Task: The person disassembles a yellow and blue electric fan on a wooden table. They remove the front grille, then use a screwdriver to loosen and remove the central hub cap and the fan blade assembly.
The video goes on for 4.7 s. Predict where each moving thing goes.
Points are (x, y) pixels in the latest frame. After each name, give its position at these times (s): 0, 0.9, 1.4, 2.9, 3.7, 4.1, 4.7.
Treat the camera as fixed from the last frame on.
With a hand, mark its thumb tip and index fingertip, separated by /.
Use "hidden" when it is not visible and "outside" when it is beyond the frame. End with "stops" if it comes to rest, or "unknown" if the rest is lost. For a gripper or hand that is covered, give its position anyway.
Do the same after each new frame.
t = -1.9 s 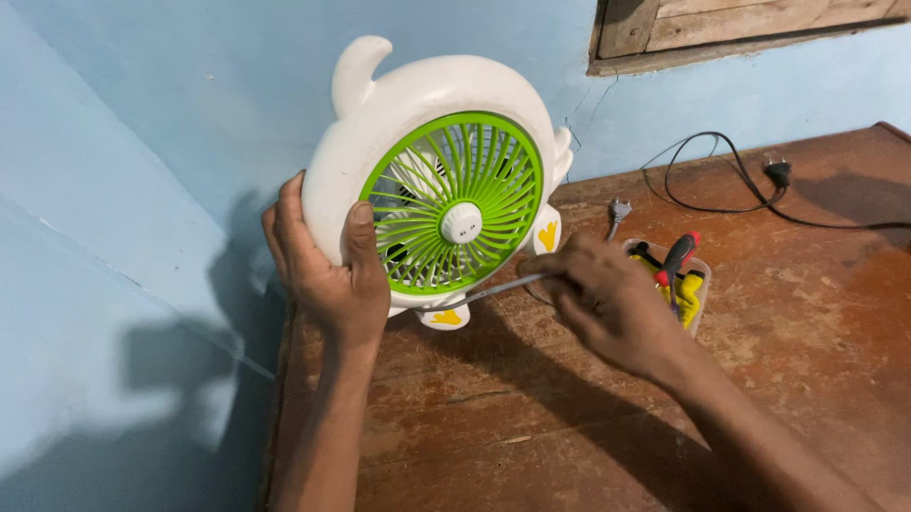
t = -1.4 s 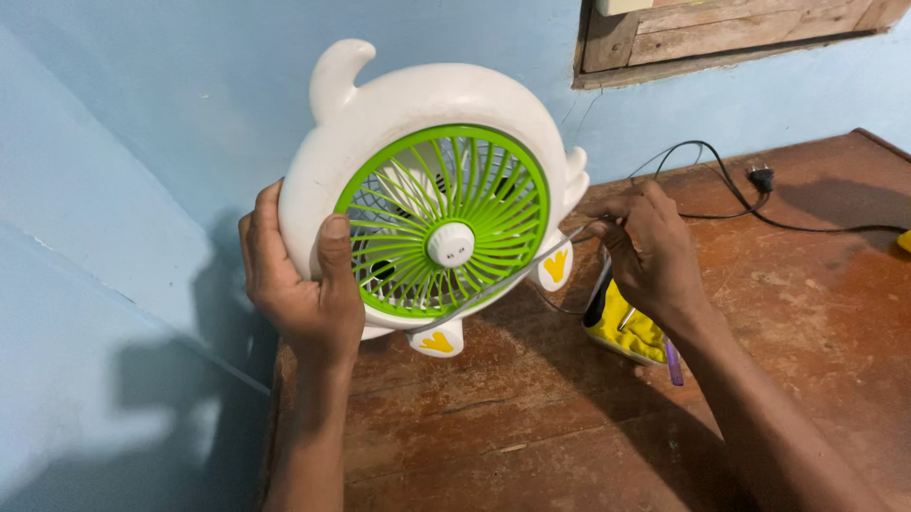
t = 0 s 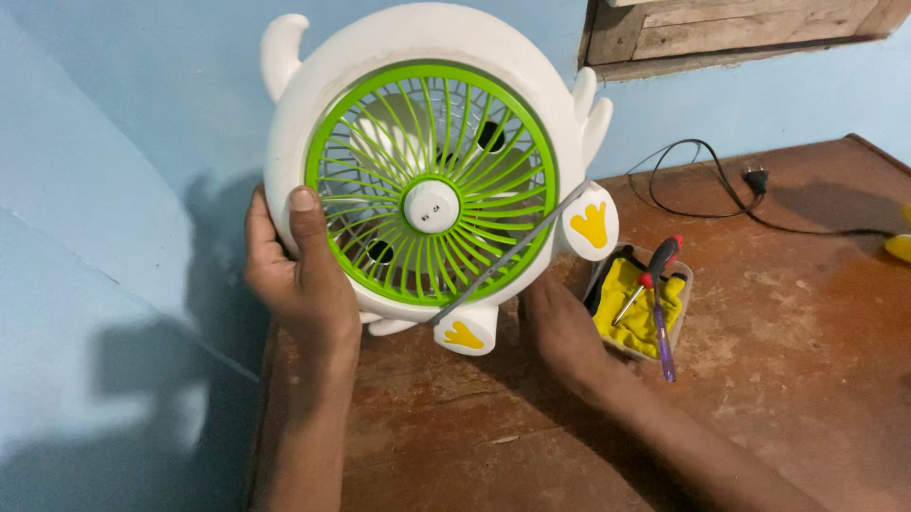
white and green fan with grey cord: (430, 174) (423, 158) (409, 160) (360, 170) (347, 158) (339, 155) (328, 171)
left hand: (299, 193)/(298, 170) (270, 193)/(281, 162) (276, 192)/(281, 172) (289, 190)/(225, 153) (299, 163)/(258, 133) (285, 162)/(250, 139) (392, 248)/(379, 199)
right hand: (529, 309)/(523, 277) (539, 252)/(547, 224) (499, 321)/(485, 293) (553, 193)/(556, 186) (437, 102)/(421, 133) (405, 196)/(393, 164) (398, 191)/(413, 132)

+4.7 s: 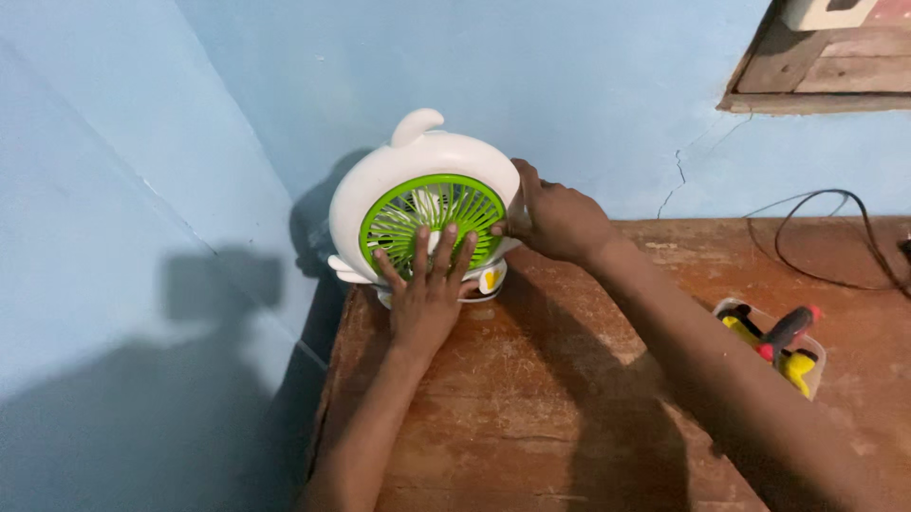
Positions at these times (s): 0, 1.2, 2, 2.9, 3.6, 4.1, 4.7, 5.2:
left hand: (478, 284)/(472, 237) (476, 302)/(465, 238) (475, 287)/(456, 248) (759, 387)/(786, 348) outside outside outside outside
right hand: (494, 231)/(519, 163) (509, 279)/(502, 245) (586, 371)/(577, 319) outside outside outside outside outside

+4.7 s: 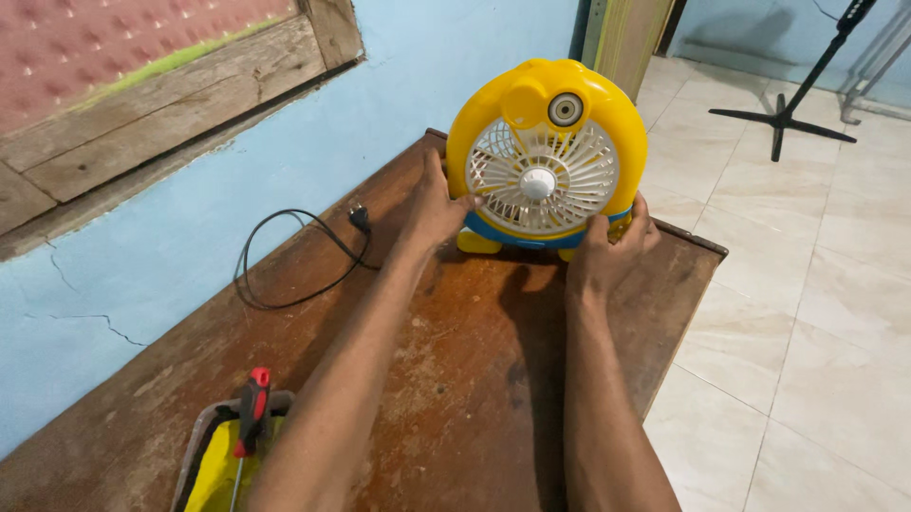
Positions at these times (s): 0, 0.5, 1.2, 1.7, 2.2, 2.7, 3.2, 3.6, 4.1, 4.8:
yellow and blue fan: (544, 159) (497, 145) (217, 250) (97, 358) (118, 363) (133, 359) (130, 358) (124, 359) stops
plastic tray with yellow cloth and screwdrivers: (232, 458) (232, 458) (232, 458) (232, 458) (232, 458) (232, 458) (232, 458) (244, 494) (286, 484) outside
left hand: (480, 198)/(446, 158) (430, 193)/(389, 141) (94, 346)/outside outside outside/(15, 488) outside/(16, 502) (30, 509)/(21, 495) (32, 504)/(16, 494) (36, 499)/(23, 488) (32, 507)/(24, 495)
right hand: (602, 215)/(635, 191) (549, 214)/(586, 173) (282, 346)/(293, 248) (191, 419)/(171, 332) (210, 416)/(184, 334) (212, 424)/(188, 340) (215, 400)/(186, 341) (258, 429)/(246, 400) (318, 415)/(323, 411) (215, 415)/(223, 418)

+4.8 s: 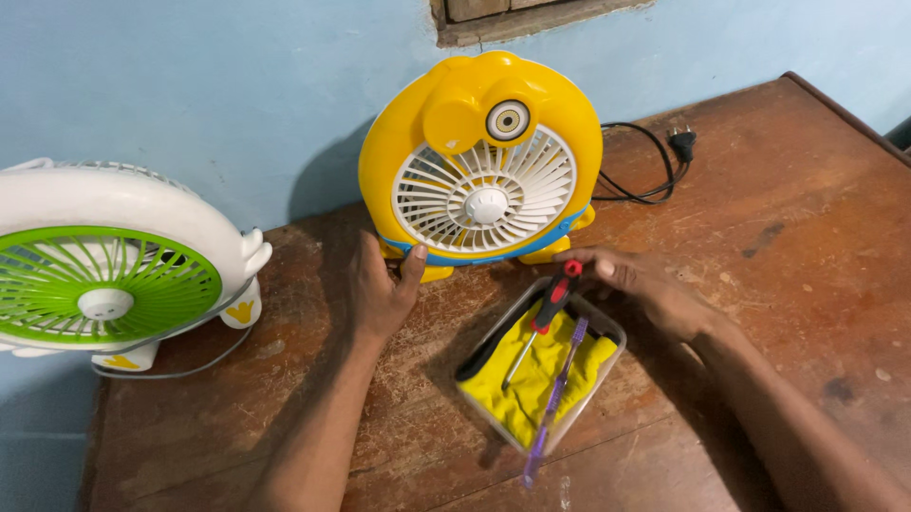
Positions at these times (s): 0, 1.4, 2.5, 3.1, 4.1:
yellow and blue fan: (481, 171) (483, 183) (483, 168) (488, 141) (497, 131)
plastic tray with yellow cloth and screwdrivers: (541, 370) (534, 409) stops
left hand: (421, 249)/(398, 236) (435, 263)/(403, 254) (438, 250)/(362, 200) (476, 227)/(422, 134) (492, 216)/(467, 139)
right hand: (603, 266)/(561, 268) (556, 264)/(555, 240) (475, 214)/(513, 186) (479, 185)/(506, 152) (518, 165)/(543, 129)

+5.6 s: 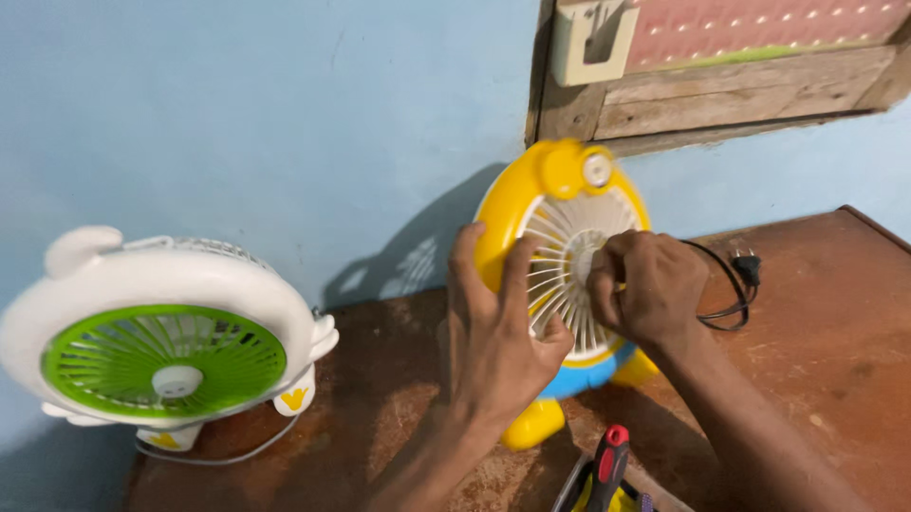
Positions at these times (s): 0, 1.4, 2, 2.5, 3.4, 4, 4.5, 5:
yellow and blue fan: (567, 277) (546, 317) (554, 331) (554, 348) (534, 344) stops
left hand: (545, 322)/(523, 241) (512, 331)/(487, 247) (517, 314)/(501, 262) (572, 321)/(553, 291) (548, 295)/(506, 303) (558, 285)/(509, 288) (547, 293)/(504, 305) (544, 285)/(507, 296)
right hand: (599, 257)/(610, 250) (546, 267)/(554, 259) (628, 280)/(633, 287) (620, 300)/(644, 293) (622, 299)/(634, 292) (618, 294)/(628, 283) (616, 299)/(617, 287) (613, 300)/(618, 290)

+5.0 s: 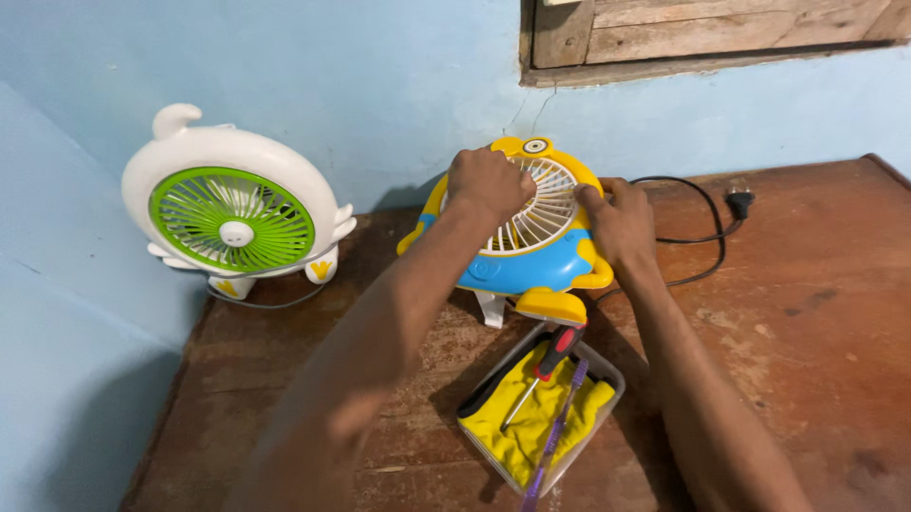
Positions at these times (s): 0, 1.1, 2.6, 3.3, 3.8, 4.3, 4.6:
left hand: (527, 178)/(498, 189) (536, 176)/(511, 182) (523, 199)/(518, 169) (528, 194)/(500, 166) (518, 194)/(505, 164) (535, 182)/(499, 168) (517, 175)/(498, 180)
right hand: (580, 188)/(593, 186) (590, 192)/(588, 191) (620, 202)/(619, 211) (599, 247)/(611, 235) (653, 211)/(648, 211) (585, 291)/(574, 277) (587, 218)/(613, 193)

